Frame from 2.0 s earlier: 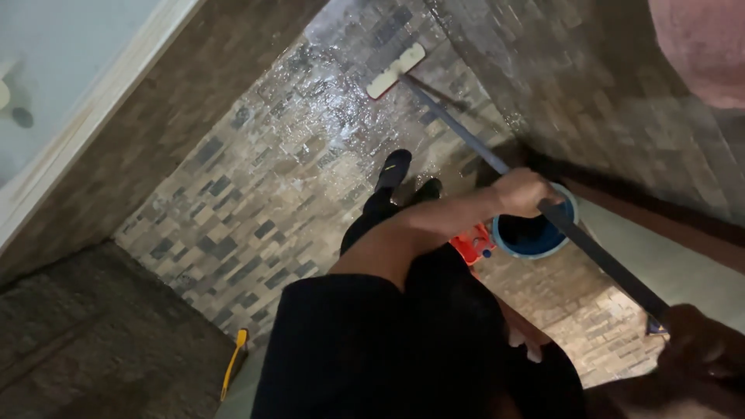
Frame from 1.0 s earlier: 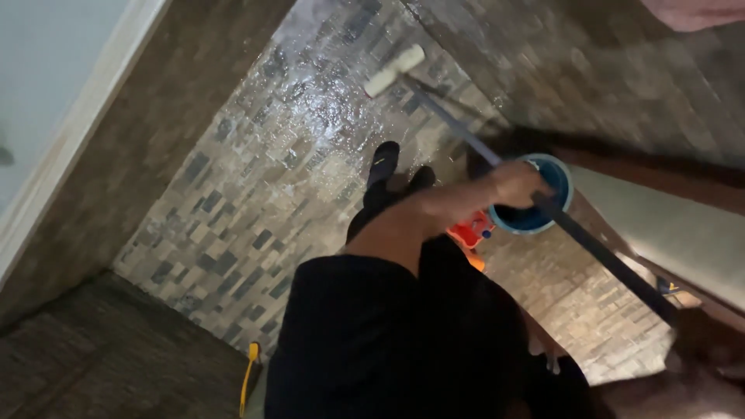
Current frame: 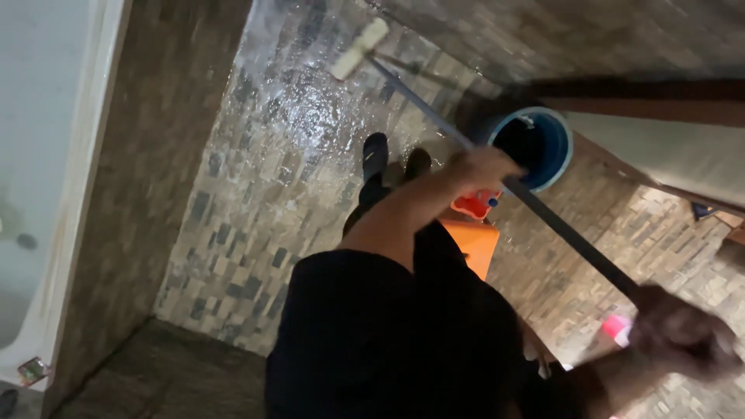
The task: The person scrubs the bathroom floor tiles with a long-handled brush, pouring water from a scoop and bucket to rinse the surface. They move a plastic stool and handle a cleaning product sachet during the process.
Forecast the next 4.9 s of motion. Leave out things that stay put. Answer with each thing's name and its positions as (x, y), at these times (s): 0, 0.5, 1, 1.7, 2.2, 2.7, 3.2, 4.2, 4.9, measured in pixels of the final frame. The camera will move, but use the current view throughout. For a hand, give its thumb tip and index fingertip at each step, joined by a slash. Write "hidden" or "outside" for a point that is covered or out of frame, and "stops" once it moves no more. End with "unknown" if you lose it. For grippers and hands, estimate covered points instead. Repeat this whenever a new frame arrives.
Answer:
long-handled floor brush with grey pole and cream head: (459, 137) (437, 120) (432, 92) (424, 93) (421, 86) (404, 86) (482, 151) (486, 148) (456, 151)
left hand: (507, 180)/(524, 174) (485, 165)/(497, 155) (478, 141)/(483, 130) (470, 122)/(468, 117) (497, 117)/(480, 120) (471, 114)/(459, 115) (534, 202)/(533, 196) (506, 195)/(515, 190) (473, 197)/(461, 194)
right hand: (700, 368)/(679, 349) (660, 337)/(650, 316) (690, 324)/(684, 306) (646, 244)/(656, 234) (599, 193)/(623, 190) (598, 212)/(622, 221) (735, 375)/(737, 368) (669, 355)/(649, 345) outside/(546, 408)

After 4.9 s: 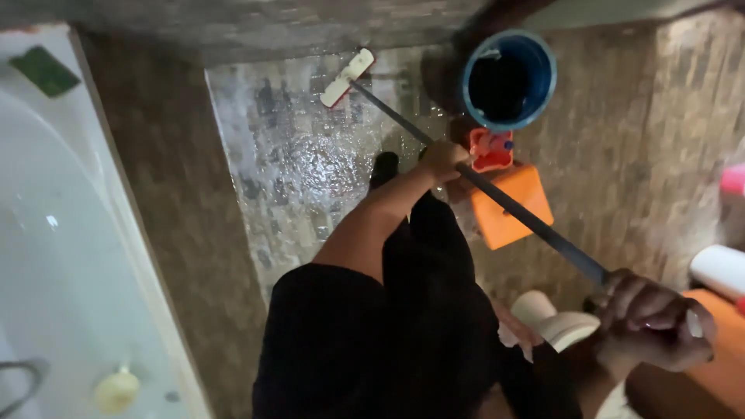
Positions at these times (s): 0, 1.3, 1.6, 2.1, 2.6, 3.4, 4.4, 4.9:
long-handled floor brush with grey pole and cream head: (424, 139) (386, 236) (399, 259) (416, 263) (427, 252) (428, 209) (392, 215) (377, 221)
left hand: (473, 162)/(462, 166) (400, 268)/(416, 271) (416, 291)/(424, 294) (430, 292)/(440, 298) (443, 281)/(447, 279) (439, 241)/(438, 230) (409, 256)/(401, 248) (402, 248)/(398, 248)
right hand: (700, 322)/(655, 327) outside/(411, 418) outside outside outside outside (445, 413)/(420, 410) (453, 418)/(428, 417)

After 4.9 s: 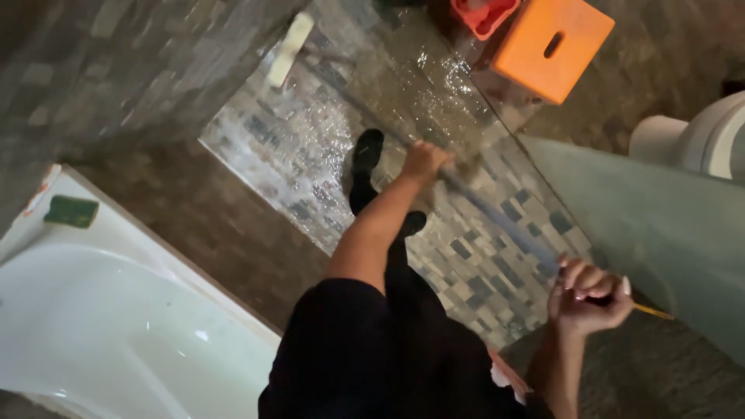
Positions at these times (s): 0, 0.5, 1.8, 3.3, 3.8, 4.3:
long-handled floor brush with grey pole and cream head: (404, 143) (448, 114) (454, 129) (478, 70) (533, 99) (540, 117)
left hand: (452, 157)/(448, 160) (487, 147)/(494, 149) (480, 168)/(485, 169) (515, 114)/(512, 115) (574, 141)/(564, 137) (586, 162)/(590, 156)
right hand: (620, 286)/(587, 301) (659, 319)/(620, 328) (633, 356)/(596, 361) (721, 305)/(662, 312) outside/(709, 247) outside/(740, 255)

